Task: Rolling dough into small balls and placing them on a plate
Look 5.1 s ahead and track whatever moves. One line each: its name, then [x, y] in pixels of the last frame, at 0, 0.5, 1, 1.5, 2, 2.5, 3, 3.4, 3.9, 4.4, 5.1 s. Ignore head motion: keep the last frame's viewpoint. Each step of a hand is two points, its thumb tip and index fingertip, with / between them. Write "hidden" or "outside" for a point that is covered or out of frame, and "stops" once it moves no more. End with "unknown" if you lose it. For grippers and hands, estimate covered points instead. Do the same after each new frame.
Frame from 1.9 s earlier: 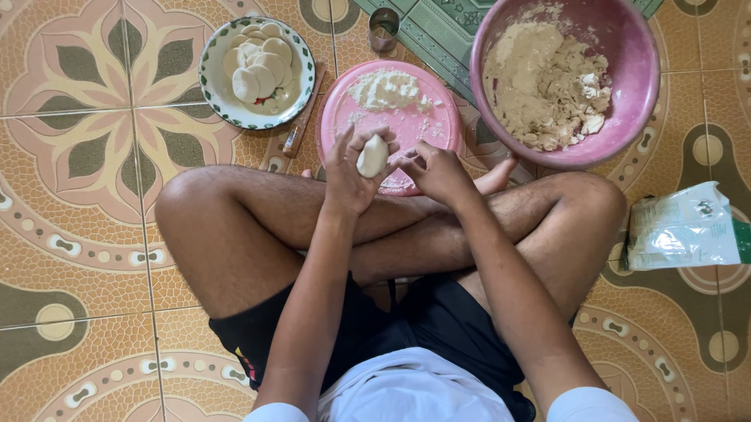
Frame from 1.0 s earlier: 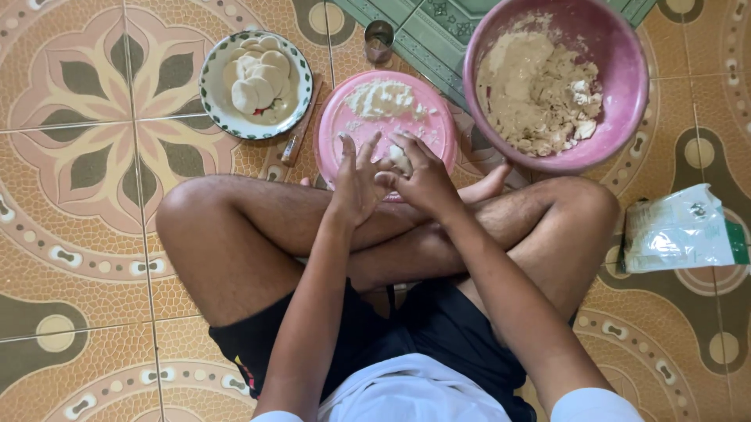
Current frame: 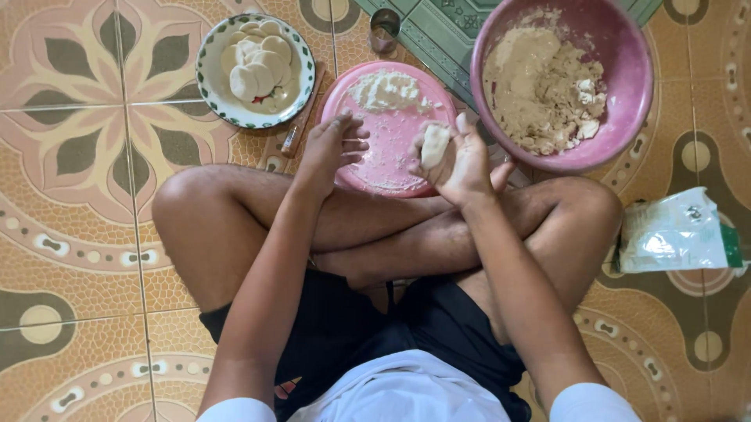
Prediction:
small lump of white dough: [434, 145] [455, 147] [456, 152] [465, 146] [460, 153] [454, 152] [448, 144] [459, 156] [449, 134] [462, 149] [448, 146]
left hand: [346, 116]/[359, 124] [353, 120]/[361, 132] [354, 118]/[360, 130] [349, 117]/[356, 129] [352, 117]/[358, 130] [354, 119]/[358, 132] [358, 120]/[362, 133] stops
right hand: [468, 112]/[429, 126] [469, 108]/[452, 124] [491, 107]/[458, 141] [483, 115]/[467, 118] [494, 104]/[461, 126] [505, 102]/[463, 132] [471, 107]/[447, 110] [488, 101]/[475, 149] [469, 102]/[434, 110] [490, 101]/[483, 146] [483, 100]/[446, 116]

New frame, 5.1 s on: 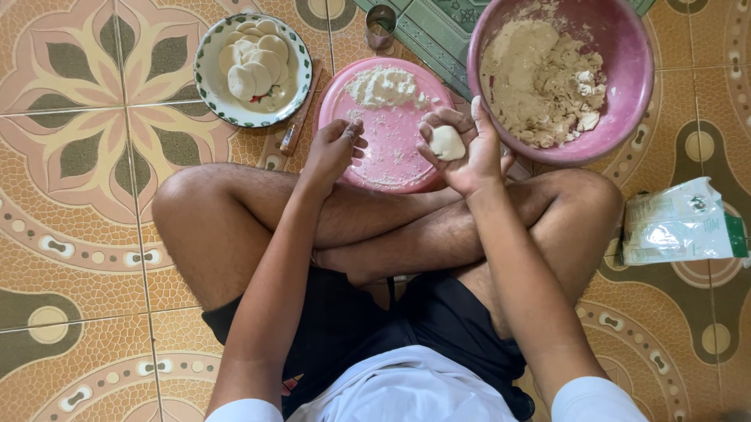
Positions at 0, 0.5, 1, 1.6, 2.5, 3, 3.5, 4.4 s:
small lump of white dough: [447, 143] [456, 153] [444, 132] [453, 159] [448, 157] [447, 163] [438, 143] [433, 142]
right hand: [482, 95]/[445, 112] [478, 98]/[472, 144] [458, 104]/[431, 115] [469, 99]/[463, 147] [443, 131]/[437, 126] [478, 90]/[441, 128] [459, 95]/[432, 111] [448, 104]/[420, 121]

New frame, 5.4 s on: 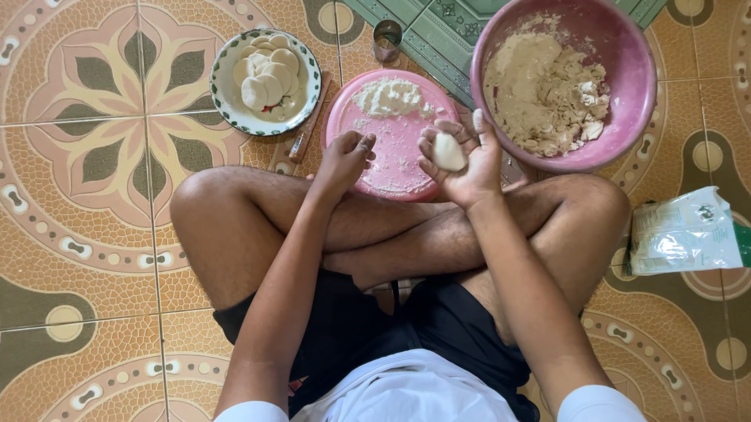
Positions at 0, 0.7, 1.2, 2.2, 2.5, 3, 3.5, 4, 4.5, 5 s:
small lump of white dough: [448, 151] [436, 144] [451, 158] [457, 152] [467, 156] [454, 146] [464, 151] [444, 166] [464, 154] [453, 152]
right hand: [486, 109]/[445, 123] [464, 110]/[437, 117] [481, 105]/[446, 137] [469, 106]/[451, 123] [488, 82]/[470, 127] [489, 103]/[448, 120] [515, 111]/[467, 134] [433, 132]/[433, 133] [506, 109]/[464, 136] [482, 106]/[448, 114]

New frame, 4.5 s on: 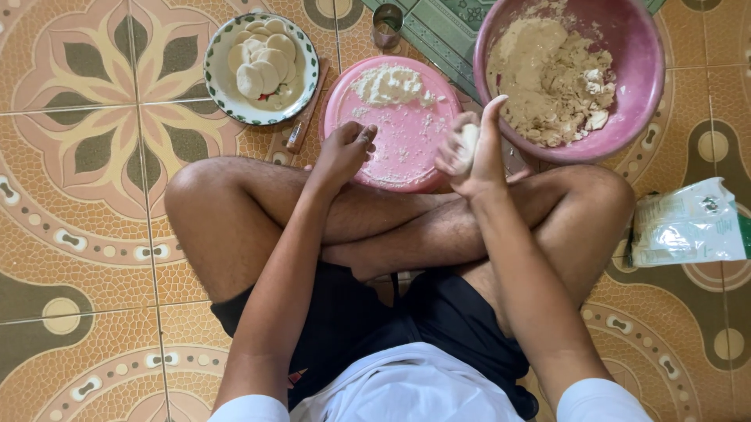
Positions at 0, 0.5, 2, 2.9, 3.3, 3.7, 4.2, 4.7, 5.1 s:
small lump of white dough: [467, 145] [456, 143] [445, 144] [445, 136] [462, 134] [466, 148] [437, 130] [448, 132] [447, 139]
right hand: [511, 98]/[468, 127] [486, 95]/[451, 104] [445, 122]/[443, 109] [461, 110]/[453, 105] [472, 106]/[454, 104] [488, 95]/[471, 137] [441, 118]/[436, 106] [472, 99]/[442, 102] [457, 108]/[448, 111]

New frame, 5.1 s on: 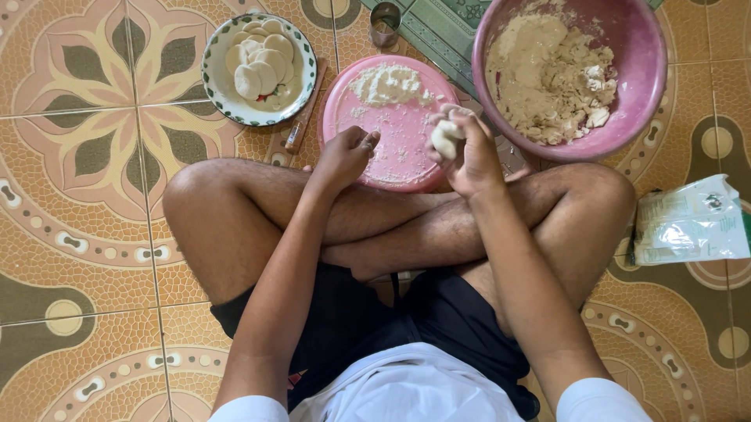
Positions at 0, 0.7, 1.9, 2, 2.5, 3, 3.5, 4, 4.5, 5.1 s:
small lump of white dough: [446, 138] [441, 134] [450, 139] [452, 139] [443, 137] [437, 140] [461, 149] [439, 126] [432, 146] [440, 158]
right hand: [456, 107]/[446, 109] [432, 120]/[441, 106] [424, 131]/[437, 155] [425, 129]/[435, 153] [451, 101]/[444, 113] [455, 108]/[439, 103] [486, 95]/[465, 145] [466, 99]/[449, 106] [443, 119]/[435, 112] [453, 94]/[431, 146]

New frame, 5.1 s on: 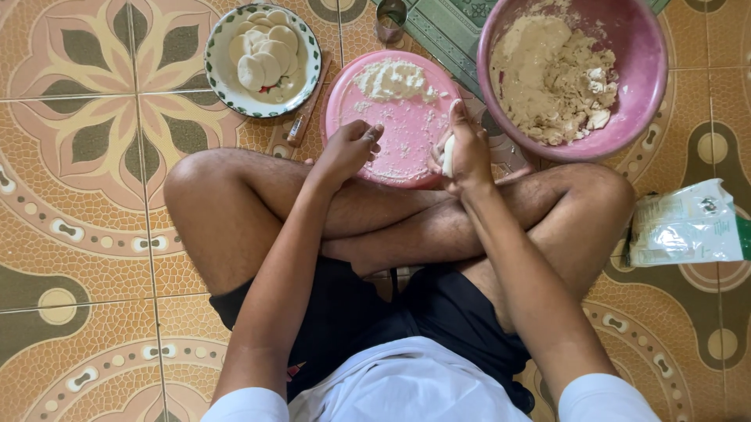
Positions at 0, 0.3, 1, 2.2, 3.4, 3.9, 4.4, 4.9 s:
small lump of white dough: [448, 155] [444, 144] [448, 160] [456, 131] [455, 133] [464, 151] [468, 146] [449, 138]
right hand: [465, 91]/[440, 142] [481, 91]/[444, 117] [462, 98]/[442, 139] [502, 88]/[453, 87] [480, 97]/[441, 108] [486, 94]/[476, 137] [498, 94]/[480, 138] [466, 105]/[447, 112]

